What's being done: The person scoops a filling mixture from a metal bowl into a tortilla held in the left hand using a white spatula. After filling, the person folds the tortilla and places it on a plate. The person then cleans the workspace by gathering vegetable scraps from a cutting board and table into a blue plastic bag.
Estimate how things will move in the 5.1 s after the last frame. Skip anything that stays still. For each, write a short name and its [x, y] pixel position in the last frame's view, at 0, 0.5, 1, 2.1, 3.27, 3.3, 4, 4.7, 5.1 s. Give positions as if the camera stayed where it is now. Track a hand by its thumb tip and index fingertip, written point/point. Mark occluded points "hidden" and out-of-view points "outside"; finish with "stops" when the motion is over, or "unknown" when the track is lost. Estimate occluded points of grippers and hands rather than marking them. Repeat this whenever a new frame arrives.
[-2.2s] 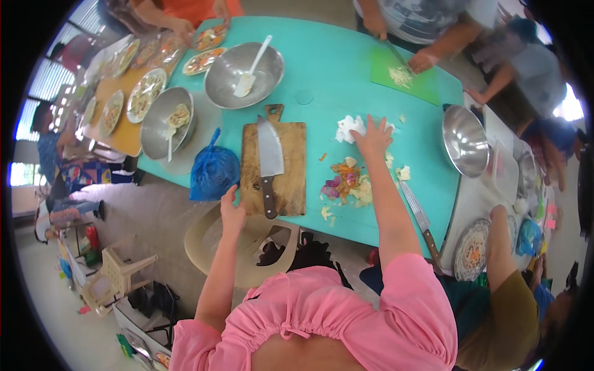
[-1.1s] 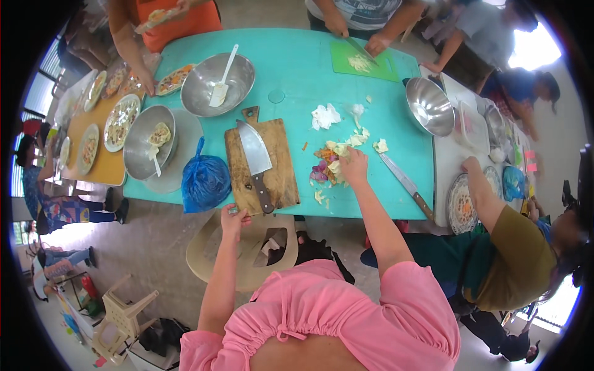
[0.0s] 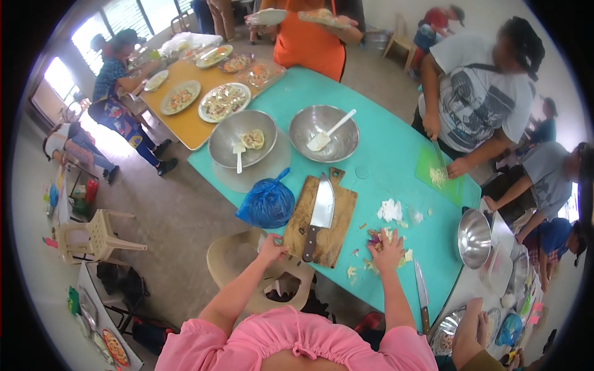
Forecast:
pile of vegetable scraps: [382, 249] [385, 239] [391, 204] [318, 145] stops
crumpled white tissue: [390, 211] [390, 211] [390, 211] [390, 211] [385, 224] [390, 219] [388, 266] [365, 182] [321, 137]
small vegetable peel bits: hidden hidden [374, 249] [374, 249] [374, 249] [374, 249] [376, 257] [359, 251] [359, 251]
left hand: [288, 247]/[279, 238] [287, 248]/[279, 238] [282, 248]/[272, 234] [304, 246]/[302, 230] [362, 235]/[366, 219] [363, 237]/[367, 222] [352, 271]/[363, 239] [359, 186]/[362, 170] [316, 149]/[312, 130]
right hand: [369, 248]/[382, 231] [384, 236]/[390, 228] [385, 182]/[383, 178] [383, 196]/[385, 188] [388, 229]/[390, 219] [390, 225]/[392, 216] [381, 274]/[398, 255] [358, 188]/[365, 176] [333, 146]/[328, 138]

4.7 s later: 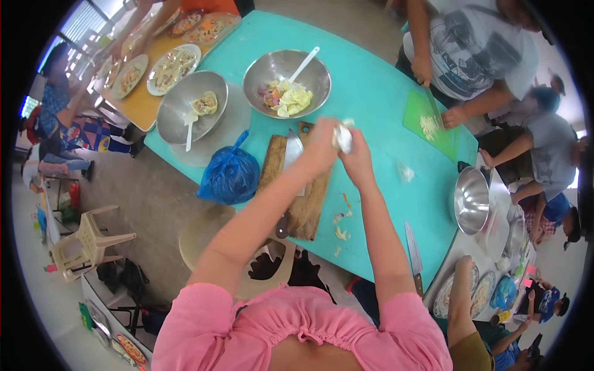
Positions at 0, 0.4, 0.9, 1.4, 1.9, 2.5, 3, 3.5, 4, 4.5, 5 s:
crumpled white tissue: [343, 138] [286, 88] [294, 96] stops
small vegetable peel bits: [343, 220] [343, 220] [341, 228] [336, 246] [321, 264] [303, 248] hidden hidden hidden hidden hidden
wooden cutting board: [296, 188] [296, 188] [296, 188] [296, 188] [296, 188] [296, 188] [296, 188] [296, 188] [300, 183] [303, 199] [252, 218]
cleaver with dark handle: [293, 172] [293, 172] [293, 172] [293, 172] [293, 172] [293, 172] [293, 172] [293, 172] [304, 176] [311, 190] [270, 206]
left hand: [335, 144]/[338, 124] [280, 102]/[273, 81] [313, 188]/[316, 174] [324, 256]/[334, 264] [322, 254]/[334, 262] [311, 235]/[319, 240] [283, 91]/[279, 91] [210, 218]/[208, 211] [269, 219]/[271, 222] [250, 229]/[251, 232] [180, 122]/[189, 120]
right hand: [334, 147]/[342, 132] [302, 96]/[294, 88] [341, 209]/[344, 191] [332, 233]/[332, 212] [319, 279]/[314, 267] [321, 230]/[322, 229] [305, 142]/[306, 131] [306, 140]/[311, 134] [323, 228]/[324, 231] [324, 243]/[322, 236] [285, 271]/[293, 260]

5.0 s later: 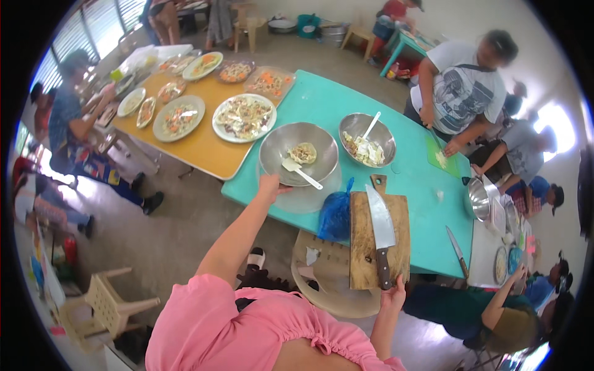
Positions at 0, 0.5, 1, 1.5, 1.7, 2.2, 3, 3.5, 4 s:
wooden cutting board: [380, 240] [299, 188] [310, 127] stops
cleaver with dark handle: [381, 231] [302, 183] [297, 182] [316, 161] [323, 153] [344, 170] [349, 171] stops
metal bowl with tortilla and white spatula: [299, 154] [301, 114] [281, 128] [284, 148] [282, 167] [299, 167] stops
knotted blue plastic bag: [336, 216] [336, 216] [336, 216] [336, 216] [336, 216] [336, 216] [342, 214] [338, 225] [356, 227]
left hand: [282, 169]/[283, 169] [267, 130]/[273, 132] [251, 145]/[257, 147] [253, 164]/[259, 165] [248, 174]/[254, 174] [266, 166]/[268, 167] [252, 198]/[254, 202] [253, 218]/[256, 221] [273, 183]/[276, 184]
right hand: [401, 275]/[400, 267] [322, 223]/[320, 219] [306, 211]/[308, 214] [313, 195]/[322, 184] [331, 186]/[336, 176] [342, 177]/[346, 166] [344, 224]/[362, 208] [345, 221]/[354, 222] [370, 226]/[374, 226]

